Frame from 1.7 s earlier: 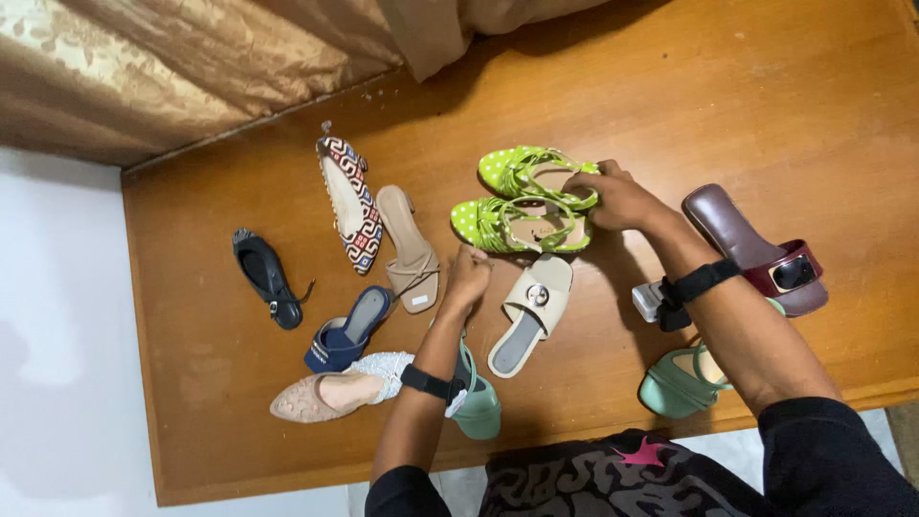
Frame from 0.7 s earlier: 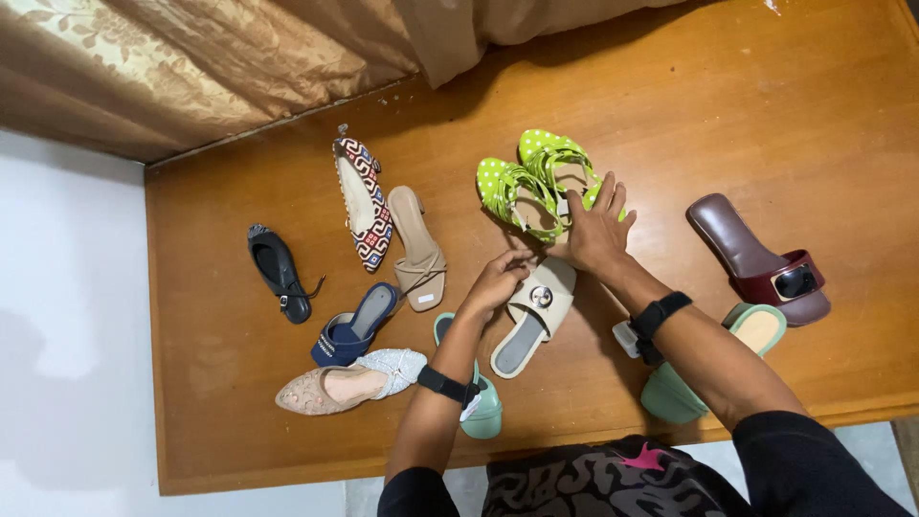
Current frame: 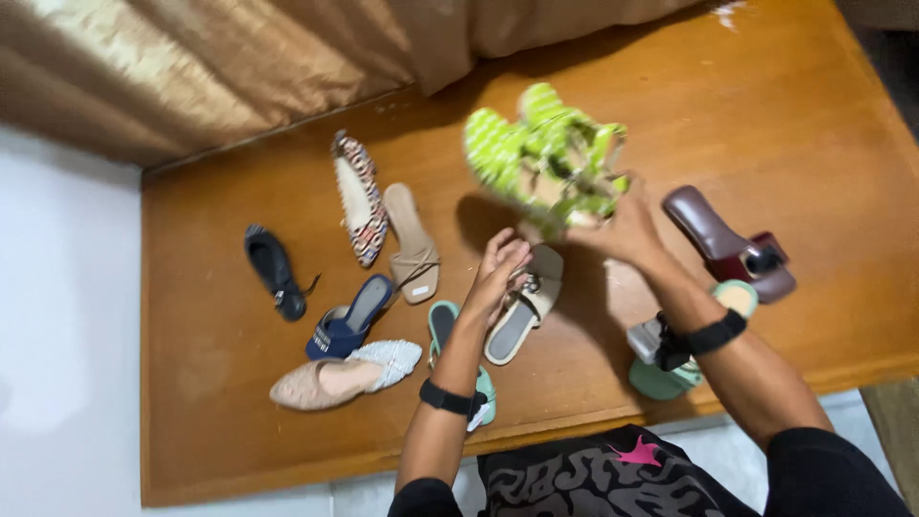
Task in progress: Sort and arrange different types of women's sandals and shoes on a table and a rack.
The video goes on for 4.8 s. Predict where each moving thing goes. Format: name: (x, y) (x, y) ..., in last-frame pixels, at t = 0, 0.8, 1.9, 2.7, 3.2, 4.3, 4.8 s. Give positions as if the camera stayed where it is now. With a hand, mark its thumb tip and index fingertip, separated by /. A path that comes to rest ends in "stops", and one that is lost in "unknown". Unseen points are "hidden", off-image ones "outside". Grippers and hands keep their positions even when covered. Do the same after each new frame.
lime polka-dot wedge sandal: (520, 172) (563, 315) outside outside outside outside outside
lime polka-dot wedge sandal: (574, 144) (752, 376) outside outside outside outside outside
left hand: (520, 249)/(513, 232) (632, 379)/(637, 361) outside outside outside outside outside
right hand: (566, 237)/(587, 180) (697, 455)/(790, 396) outside outside outside outside outside

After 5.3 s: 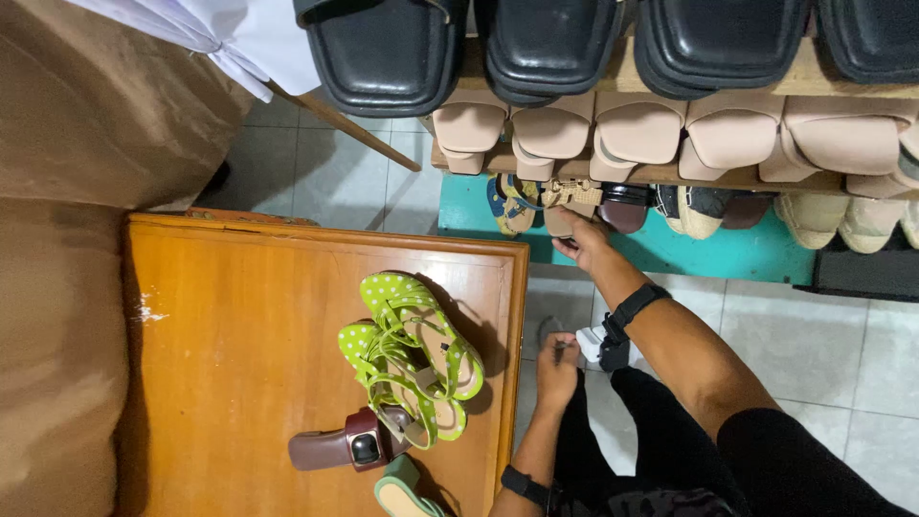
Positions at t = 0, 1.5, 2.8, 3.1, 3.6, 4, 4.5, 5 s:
pair of tan buckle slide sandals: (569, 205) (679, 343) outside hidden hidden hidden hidden hidden
left hand: (574, 343)/(574, 340) (650, 328)/(623, 316) outside outside unknown
right hand: (560, 210)/(564, 211) (662, 367)/(651, 353) outside outside outside outside unknown

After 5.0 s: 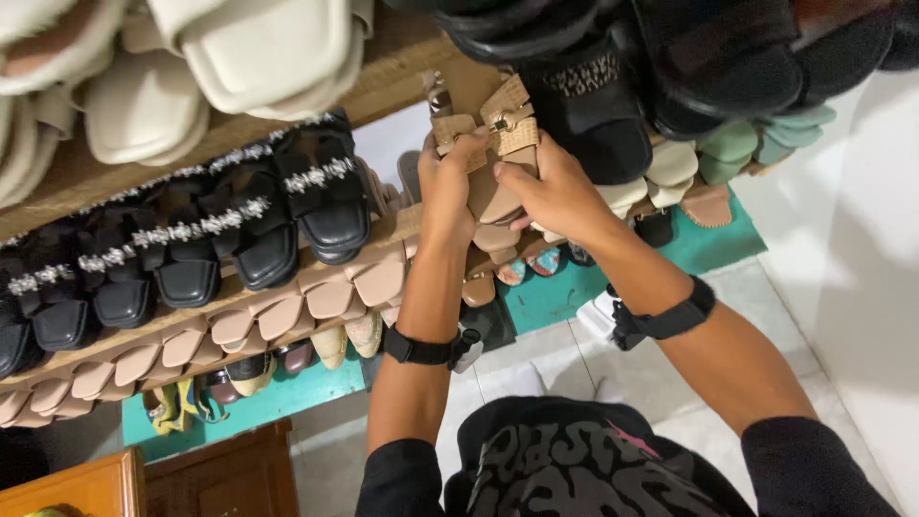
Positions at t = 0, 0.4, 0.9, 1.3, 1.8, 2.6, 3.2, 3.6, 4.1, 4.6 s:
pair of tan buckle slide sandals: (488, 144) (479, 131) (478, 140) (472, 140) (453, 140) (459, 165) hidden hidden hidden hidden
left hand: (479, 133)/(467, 116) (464, 121)/(453, 113) (457, 118)/(459, 115) (447, 110)/(444, 108) (427, 112)/(413, 108) (422, 252)/(403, 220) (407, 479)/(401, 459) outside outside outside
right hand: (497, 167)/(501, 138) (478, 159)/(496, 140) (474, 155)/(493, 126) (470, 149)/(488, 113) (463, 152)/(472, 112) (521, 248)/(511, 222) (493, 346)/(483, 337) outside outside outside

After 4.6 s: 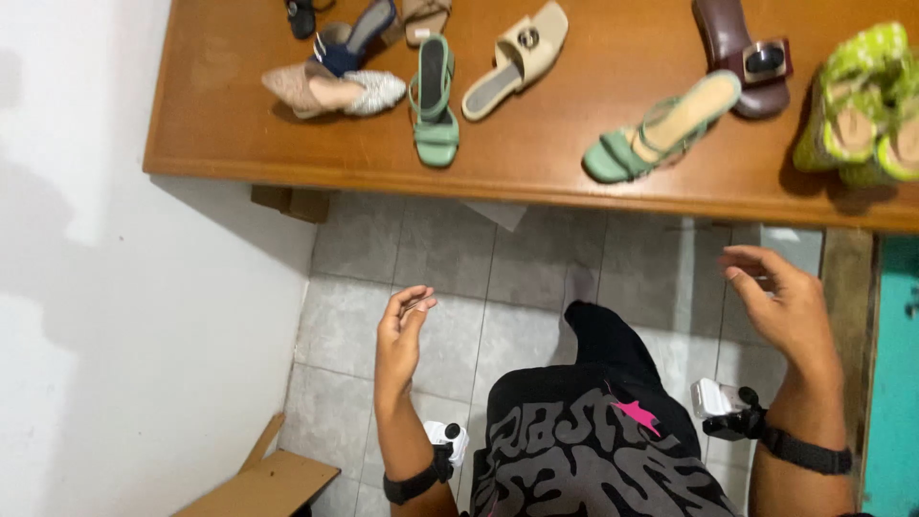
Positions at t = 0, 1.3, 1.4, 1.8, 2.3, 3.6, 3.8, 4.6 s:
cream slide sandal with round emblem: (517, 59) (483, 73) (479, 73) (479, 103) (489, 98) (476, 90) (490, 112) (499, 103)
mint green heeled sandal with tan insole: (661, 129) (586, 128) (582, 126) (560, 120) (493, 88) (494, 88) (549, 91) (591, 115)
maroon slide sandal with square buckle: (742, 52) (742, 52) (742, 52) (742, 52) (742, 52) (742, 52) (742, 52) (705, 76)
left hand: (422, 305)/(425, 289) (478, 144)/(462, 107) (475, 144)/(462, 110) (484, 154)/(476, 147) (481, 159)/(490, 154) (486, 152)/(486, 148) (486, 145)/(486, 150) (511, 134)/(501, 147)
right hand: (729, 272)/(728, 254) (565, 138)/(617, 81) (561, 137)/(607, 77) (555, 118)/(595, 73) (490, 86)/(512, 36) (474, 84)/(505, 39) (526, 84)/(563, 35) (680, 117)/(733, 73)

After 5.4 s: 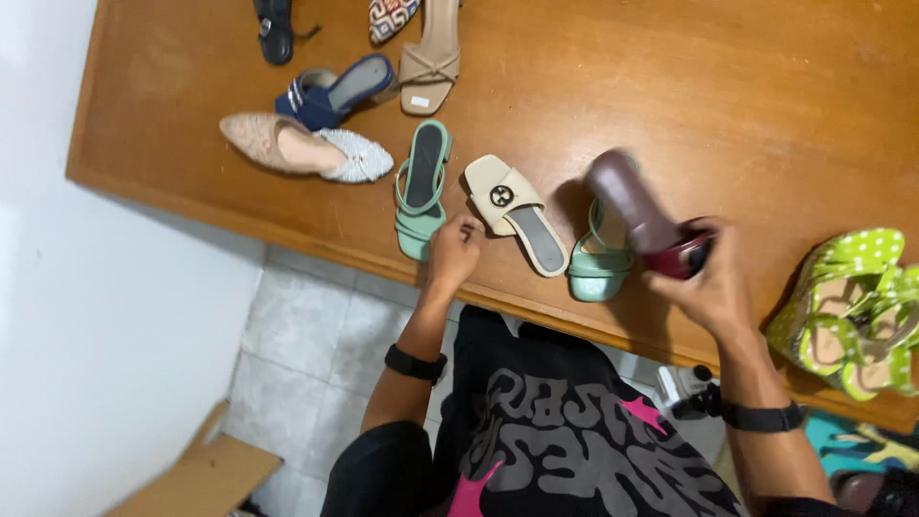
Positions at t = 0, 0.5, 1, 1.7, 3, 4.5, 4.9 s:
cream slide sandal with round emblem: (515, 214) (489, 194) (484, 193) (486, 186) (470, 186) (475, 196) (544, 270)
maroon slide sandal with square buckle: (649, 218) (521, 232) (507, 222) (516, 209) (503, 199) (496, 186) (587, 301)
left hand: (480, 230)/(482, 228) (470, 176)/(464, 146) (461, 168)/(460, 151) (462, 169)/(458, 148) (455, 180)/(457, 144) (486, 156)/(470, 142) (581, 232)/(563, 214)
right hand: (650, 277)/(693, 228) (545, 284)/(564, 235) (519, 268)/(542, 219) (528, 264)/(546, 206) (525, 265)/(555, 208) (526, 233)/(541, 196) (634, 350)/(605, 309)

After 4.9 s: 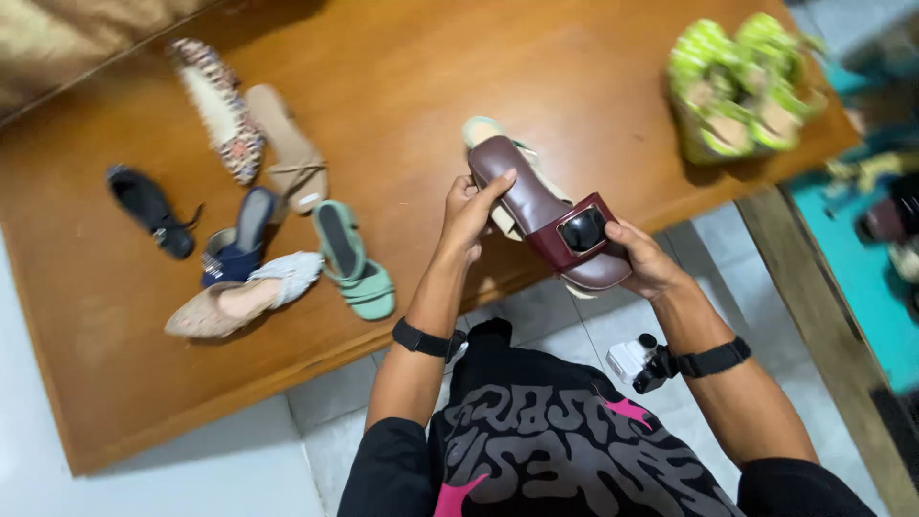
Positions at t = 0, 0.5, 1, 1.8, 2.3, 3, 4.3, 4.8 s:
cream slide sandal with round emblem: (511, 225) (824, 333) outside outside outside outside outside outside
maroon slide sandal with square buckle: (550, 215) (881, 370) outside outside outside outside outside outside
left hand: (511, 176)/(493, 179) (905, 347)/(866, 298) outside outside outside outside outside outside
right hand: (613, 224)/(576, 218) outside/(879, 386) outside outside outside outside outside outside

